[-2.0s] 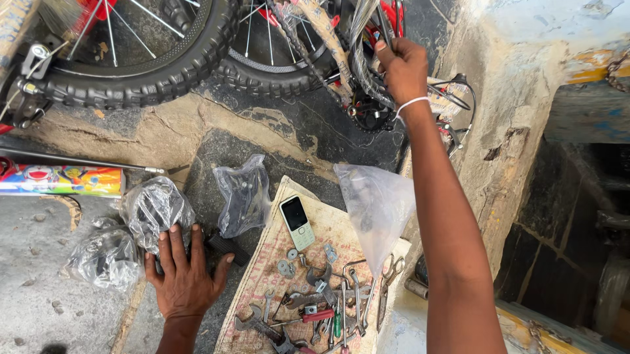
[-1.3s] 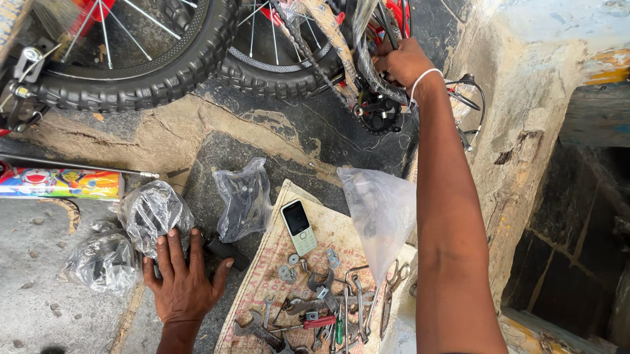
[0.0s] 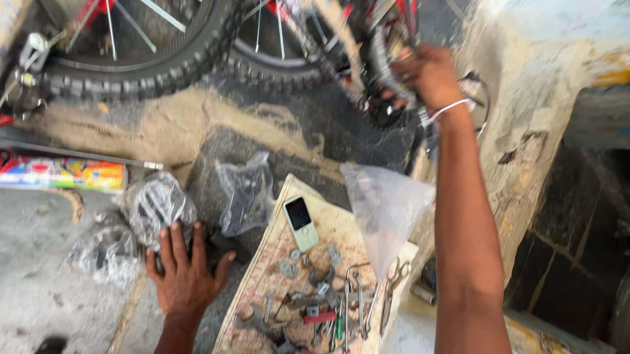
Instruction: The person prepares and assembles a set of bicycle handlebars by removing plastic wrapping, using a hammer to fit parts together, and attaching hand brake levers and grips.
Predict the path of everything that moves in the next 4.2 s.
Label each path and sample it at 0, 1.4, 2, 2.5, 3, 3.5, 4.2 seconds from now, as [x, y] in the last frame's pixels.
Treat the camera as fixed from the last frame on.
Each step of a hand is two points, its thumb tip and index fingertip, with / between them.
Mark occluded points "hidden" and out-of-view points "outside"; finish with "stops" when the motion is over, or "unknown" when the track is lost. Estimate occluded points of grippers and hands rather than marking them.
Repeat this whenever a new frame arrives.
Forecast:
plastic-wrapped handlebar with black stem: [380, 51] outside outside outside outside outside outside
right hand: [398, 63]/[397, 63] outside outside outside outside outside outside

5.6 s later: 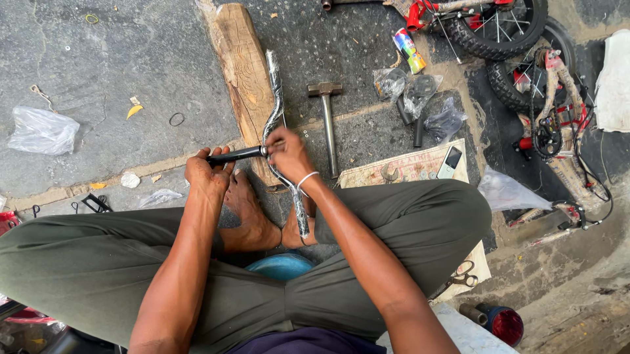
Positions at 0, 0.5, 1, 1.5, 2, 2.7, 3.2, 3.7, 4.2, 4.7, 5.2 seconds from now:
plastic-wrapped handlebar with black stem: [268, 143] [279, 144] [283, 145] [293, 115] [293, 115] [293, 115] [293, 115] [293, 115] [262, 132] [178, 51] [189, 44]
long silver stem bolt: hidden hidden hidden [314, 118] [267, 131] [305, 61] [351, 123] [345, 128] stops
small metal wedge nut: hidden hidden hidden [176, 144] hidden hidden hidden [351, 146] stops
left hand: [203, 156]/[208, 150] [201, 151]/[206, 148] [191, 138]/[199, 135] [163, 134]/[172, 133] [230, 131]/[246, 128] [245, 94]/[258, 99] [192, 67]/[204, 79] [249, 124]/[244, 127] [253, 123]/[254, 139] [172, 65]/[195, 70] [203, 79]/[198, 84]
right hand: [267, 153]/[266, 143] [275, 147]/[272, 142] [274, 141]/[273, 141] [341, 124]/[331, 128] [274, 146]/[259, 134] [295, 94]/[296, 92] [345, 152]/[352, 148] [309, 140]/[314, 158] [277, 151]/[277, 152] [320, 126]/[327, 125] [327, 139]/[329, 142]

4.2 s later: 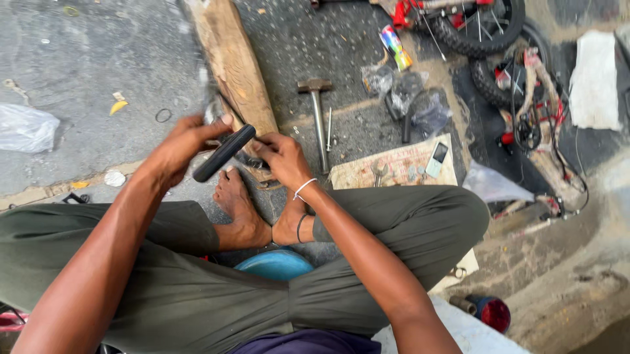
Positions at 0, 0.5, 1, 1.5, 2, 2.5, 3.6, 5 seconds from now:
plastic-wrapped handlebar with black stem: [236, 136] [124, 64] [141, 50] [199, 85] [221, 76] [232, 75] [225, 82] [215, 81]
steel-handled hammer: [318, 118] [306, 102] [317, 109] [351, 75] [321, 125] [286, 117] [301, 111] [291, 113]
left hand: [229, 120]/[233, 136] [131, 67]/[160, 69] [171, 78]/[166, 82] [212, 92]/[197, 93] [218, 99]/[206, 102] [216, 107]/[205, 96] [217, 103]/[205, 104] [212, 100]/[201, 100]
right hand: [258, 147]/[259, 147] [302, 116]/[310, 115] [311, 128]/[313, 131] [317, 121]/[326, 108] [298, 147]/[309, 153] [269, 148]/[278, 147] [287, 145]/[294, 144] [283, 146]/[295, 145]

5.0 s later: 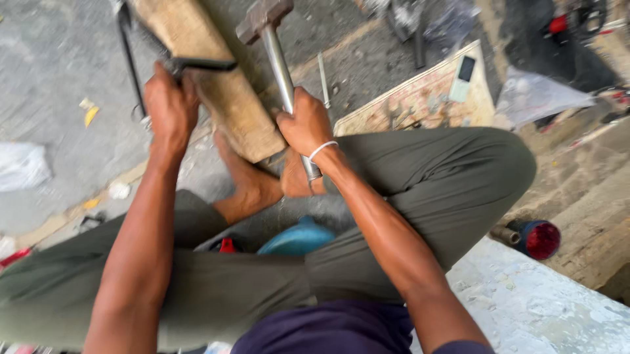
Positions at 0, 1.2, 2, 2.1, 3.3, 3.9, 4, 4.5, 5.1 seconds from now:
plastic-wrapped handlebar with black stem: [165, 57] [168, 55] [165, 68] [166, 62] [158, 67] [148, 70] [148, 67] [159, 64] [161, 68]
steel-handled hammer: [280, 69] [295, 55] [289, 61] [298, 49] [257, 86] [270, 93] [274, 75] [273, 69] [278, 71]
left hand: [187, 72]/[176, 75] [181, 70]/[167, 66] [183, 81]/[173, 84] [187, 74]/[173, 82] [178, 79]/[168, 85] [167, 78]/[157, 80] [167, 77]/[156, 79] [177, 78]/[163, 83] [180, 78]/[167, 88]
right hand: [279, 111]/[293, 106] [287, 96]/[298, 86] [290, 110]/[301, 105] [294, 98]/[305, 91] [273, 127]/[280, 110] [275, 123]/[289, 118] [272, 119]/[295, 115] [274, 116]/[293, 109] [275, 115]/[299, 110]

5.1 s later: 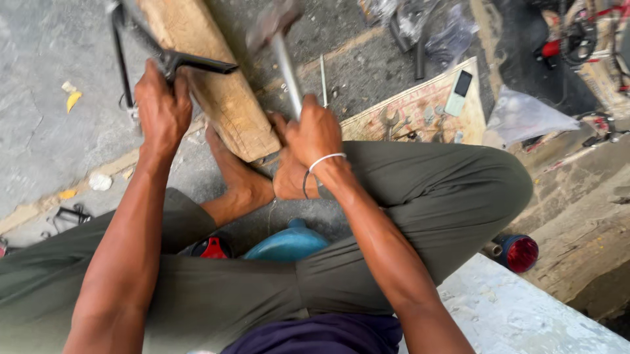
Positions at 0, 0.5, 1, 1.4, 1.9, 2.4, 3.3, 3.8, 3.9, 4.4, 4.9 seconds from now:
plastic-wrapped handlebar with black stem: [161, 55] [167, 57] [160, 56] [157, 58] [162, 57] [169, 57] [157, 59] [152, 68] [146, 64] [161, 63] [164, 65]
steel-handled hammer: [285, 71] [290, 64] [287, 75] [274, 86] [287, 66] [307, 48] [269, 79] [274, 86] [277, 81] [269, 82] [273, 79]
left hand: [181, 68]/[166, 77] [185, 72]/[171, 77] [177, 67]/[166, 74] [173, 68]/[166, 71] [180, 69]/[167, 73] [186, 74]/[171, 71] [173, 72]/[168, 73] [171, 73]/[161, 78] [165, 71]/[156, 74] [179, 71]/[171, 76] [180, 75]/[167, 75]
right hand: [279, 115]/[304, 112] [287, 117]/[303, 111] [289, 121]/[308, 112] [286, 124]/[297, 116] [280, 95]/[290, 107] [298, 83]/[304, 94] [267, 107]/[277, 107] [269, 107]/[280, 106] [274, 106]/[284, 106] [264, 113]/[274, 103] [268, 111]/[276, 101]

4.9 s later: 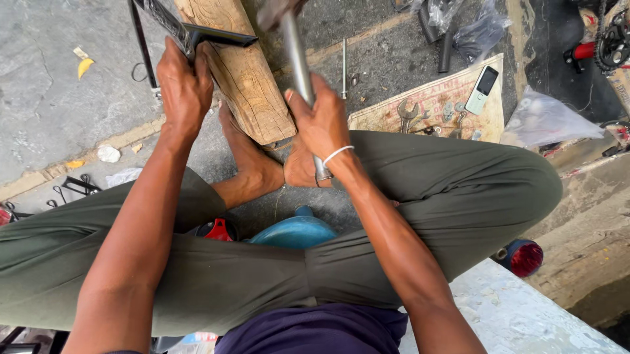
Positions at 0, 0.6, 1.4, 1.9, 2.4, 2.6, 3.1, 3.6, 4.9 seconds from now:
plastic-wrapped handlebar with black stem: [183, 33] [173, 26] [179, 28] [176, 28] [168, 27] [171, 32] [176, 31] [185, 29] [246, 112]
steel-handled hammer: [297, 57] [294, 56] [336, 37] [312, 44] [302, 50] [302, 48] [298, 63] [319, 65] [360, 71]
left hand: [199, 46]/[185, 44] [189, 37]/[177, 39] [196, 40]/[185, 37] [193, 41]/[179, 41] [186, 39]/[177, 42] [186, 43]/[178, 39] [191, 33]/[177, 42] [204, 27]/[188, 30] [261, 109]/[255, 88]
right hand: [289, 92]/[298, 82] [291, 93]/[297, 82] [317, 74]/[332, 49] [305, 75]/[313, 51] [297, 87]/[306, 59] [294, 86]/[308, 56] [290, 96]/[295, 94] [294, 94]/[304, 89] [335, 101]/[336, 101]

